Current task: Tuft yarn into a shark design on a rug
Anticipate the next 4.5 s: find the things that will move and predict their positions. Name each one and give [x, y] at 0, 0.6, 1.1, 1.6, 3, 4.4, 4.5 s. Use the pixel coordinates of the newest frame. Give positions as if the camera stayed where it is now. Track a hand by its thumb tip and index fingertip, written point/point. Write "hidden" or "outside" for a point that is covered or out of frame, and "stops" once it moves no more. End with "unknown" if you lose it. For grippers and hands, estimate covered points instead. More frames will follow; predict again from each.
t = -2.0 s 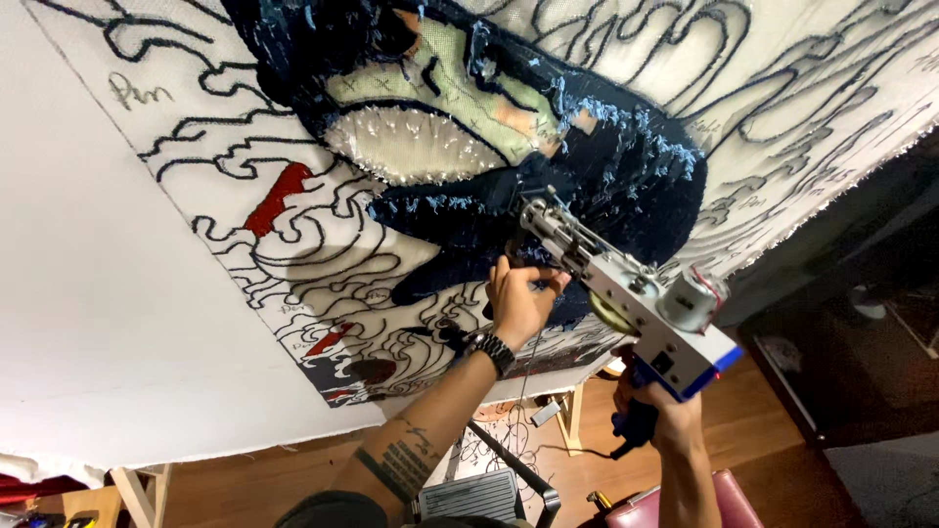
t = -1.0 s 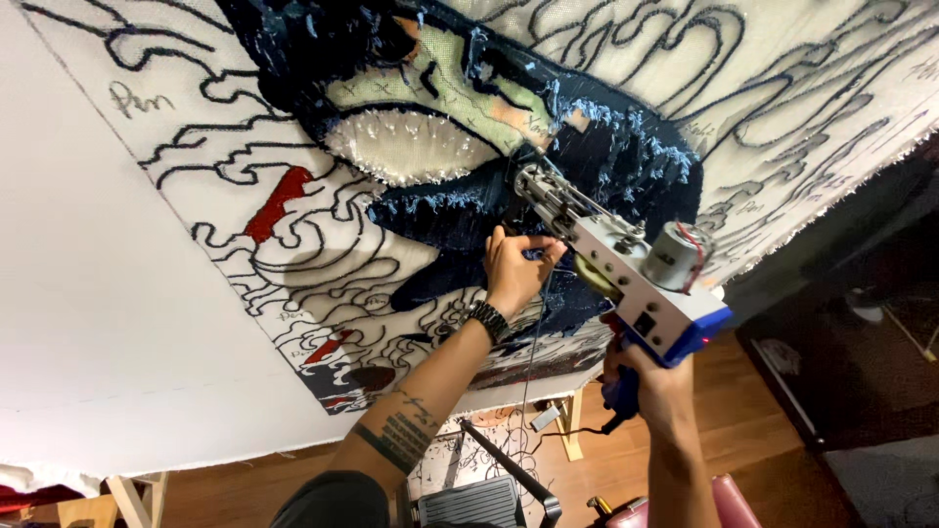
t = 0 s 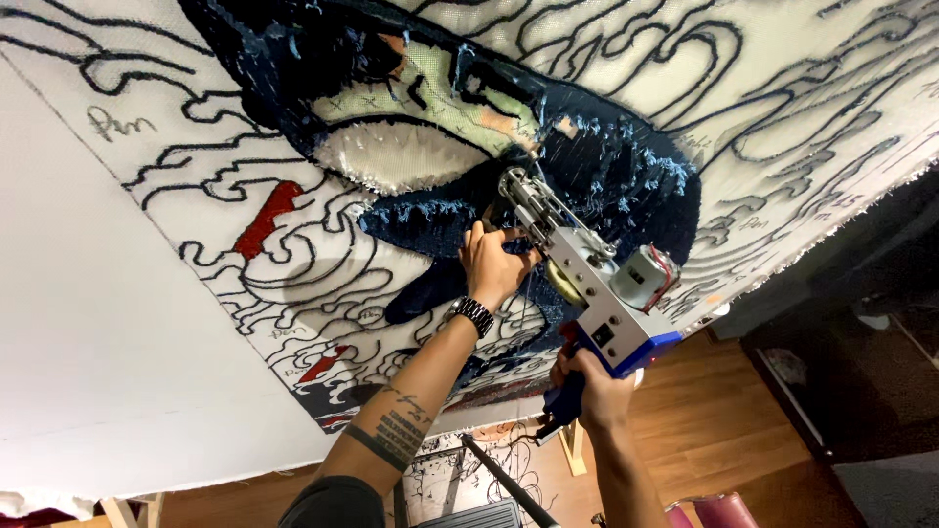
silver and blue tufting gun: [599, 287] [604, 277] [615, 274] [642, 300] [669, 323] [691, 343] [684, 332]
left hand: [538, 256]/[523, 237] [548, 243]/[529, 219] [553, 236]/[540, 216] [560, 250]/[556, 244] [578, 282]/[575, 282] [594, 296]/[589, 290] [587, 290]/[582, 285]
right hand: [553, 356]/[569, 357] [567, 345]/[579, 348] [577, 343]/[587, 343] [615, 381]/[611, 354] [654, 412]/[634, 373] [683, 439]/[663, 390] [675, 428]/[650, 383]

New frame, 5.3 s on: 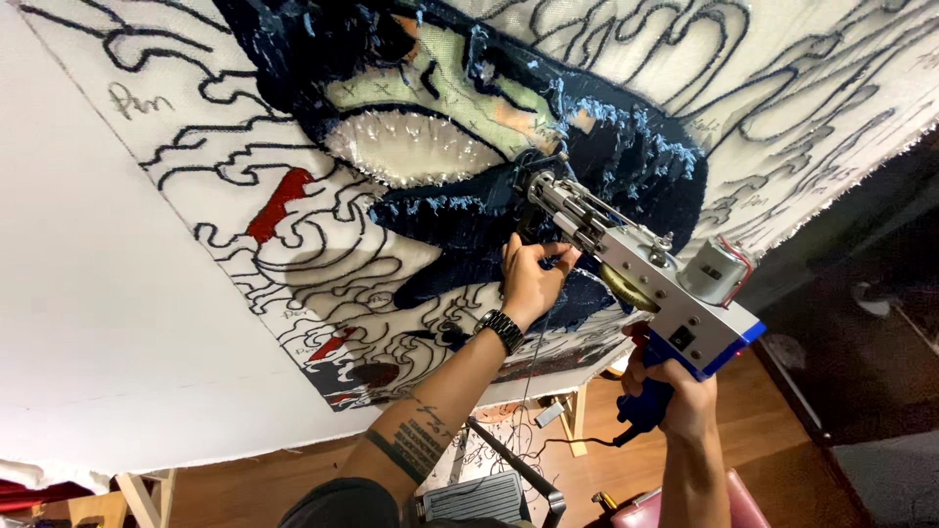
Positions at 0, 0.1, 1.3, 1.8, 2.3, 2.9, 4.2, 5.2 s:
silver and blue tufting gun: [657, 285] [665, 290] [645, 273] [592, 265] [602, 271] [609, 264] [625, 247] [734, 353]
left hand: [575, 254]/[569, 253] [577, 255]/[570, 257] [569, 245]/[564, 244] [541, 230]/[534, 220] [538, 233]/[523, 218] [555, 233]/[527, 210] [568, 221]/[541, 194] [616, 283]/[600, 282]
right hand: [648, 369]/[629, 332] [654, 375]/[631, 337] [634, 354]/[621, 318] [596, 336]/[604, 325] [576, 349]/[563, 317] [582, 338]/[578, 326] [592, 326]/[601, 315] [703, 446]/[690, 397]

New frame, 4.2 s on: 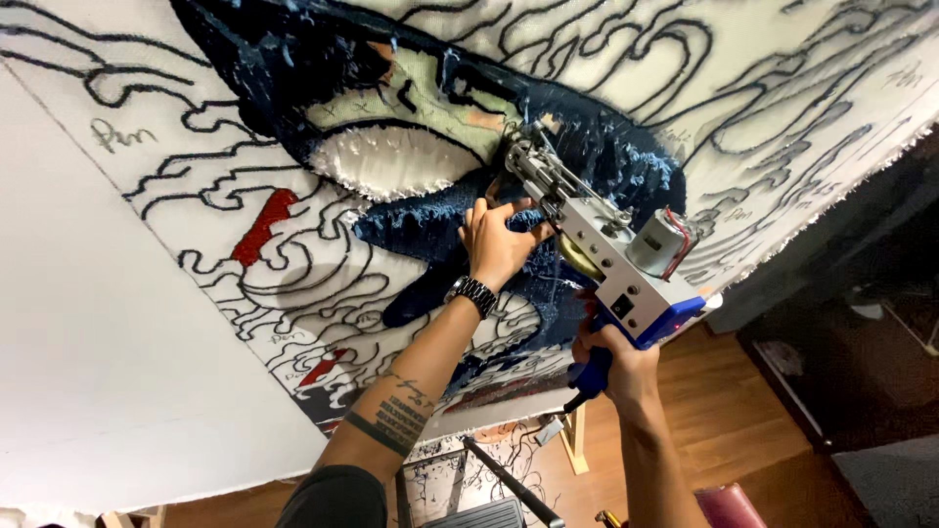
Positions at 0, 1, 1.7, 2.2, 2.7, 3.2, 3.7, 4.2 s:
silver and blue tufting gun: [610, 257] [723, 358] [722, 357] [685, 351] [654, 343] [647, 339] [653, 339] [656, 343]
left hand: [554, 234]/[528, 209] [603, 292]/[588, 292] [505, 195]/[501, 141] [493, 254]/[494, 217] [522, 296]/[499, 286] [554, 320]/[546, 303] [547, 302]/[552, 290] [549, 310]/[538, 323]
right hand: [581, 336]/[589, 324] [698, 453]/[683, 404] [706, 464]/[697, 409] [677, 450]/[672, 398] [649, 437]/[635, 388] [644, 438]/[620, 387] [652, 436]/[634, 385] [655, 441]/[638, 387]

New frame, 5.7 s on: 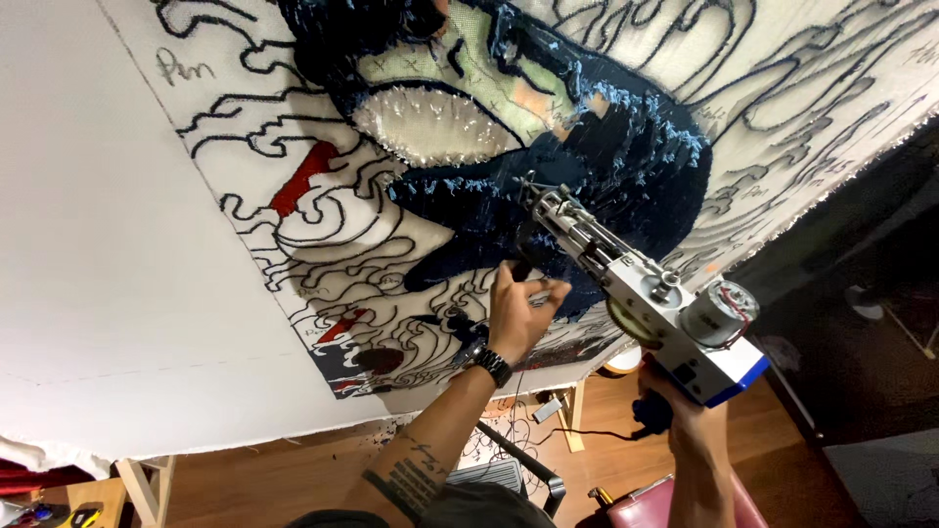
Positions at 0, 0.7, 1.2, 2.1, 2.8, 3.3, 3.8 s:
silver and blue tufting gun: [660, 308] [685, 326] [688, 331] [677, 278] [655, 259] [622, 231] [618, 231]
left hand: [564, 284]/[552, 290] [546, 196]/[549, 193] [551, 193]/[554, 195] [557, 248]/[539, 265] [549, 232]/[527, 255] [528, 221]/[505, 225] [514, 209]/[503, 210]
right hand: [640, 370]/[655, 364] [672, 396]/[686, 382] [677, 399]/[689, 380] [657, 348]/[666, 336] [633, 323]/[661, 302] [603, 290]/[616, 287] [599, 290]/[613, 283]

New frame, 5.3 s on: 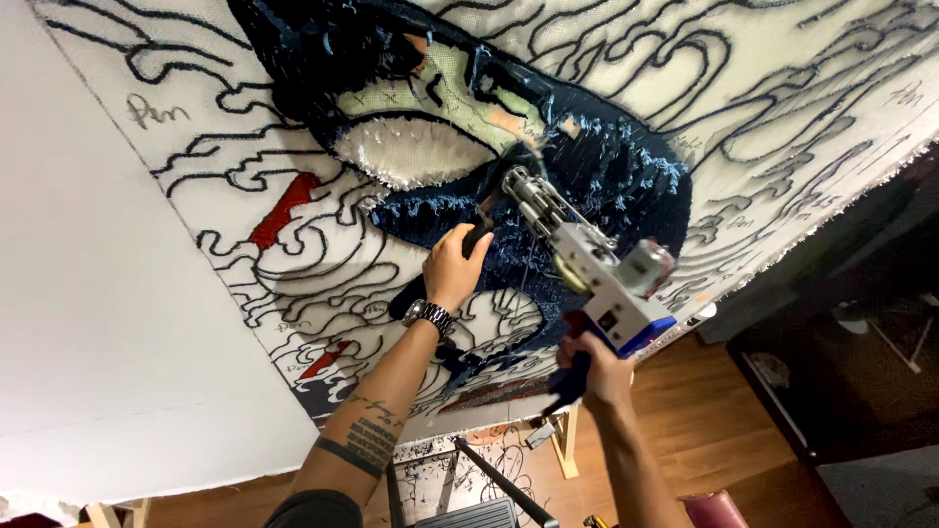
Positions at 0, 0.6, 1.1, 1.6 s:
silver and blue tufting gun: [594, 274] [600, 267] [606, 259] [614, 250]
left hand: [490, 235]/[479, 233] [494, 230]/[483, 230] [500, 223]/[491, 223] [505, 214]/[494, 213]
right hand: [561, 337]/[569, 343] [569, 331]/[585, 339] [578, 327]/[589, 312] [584, 320]/[592, 309]

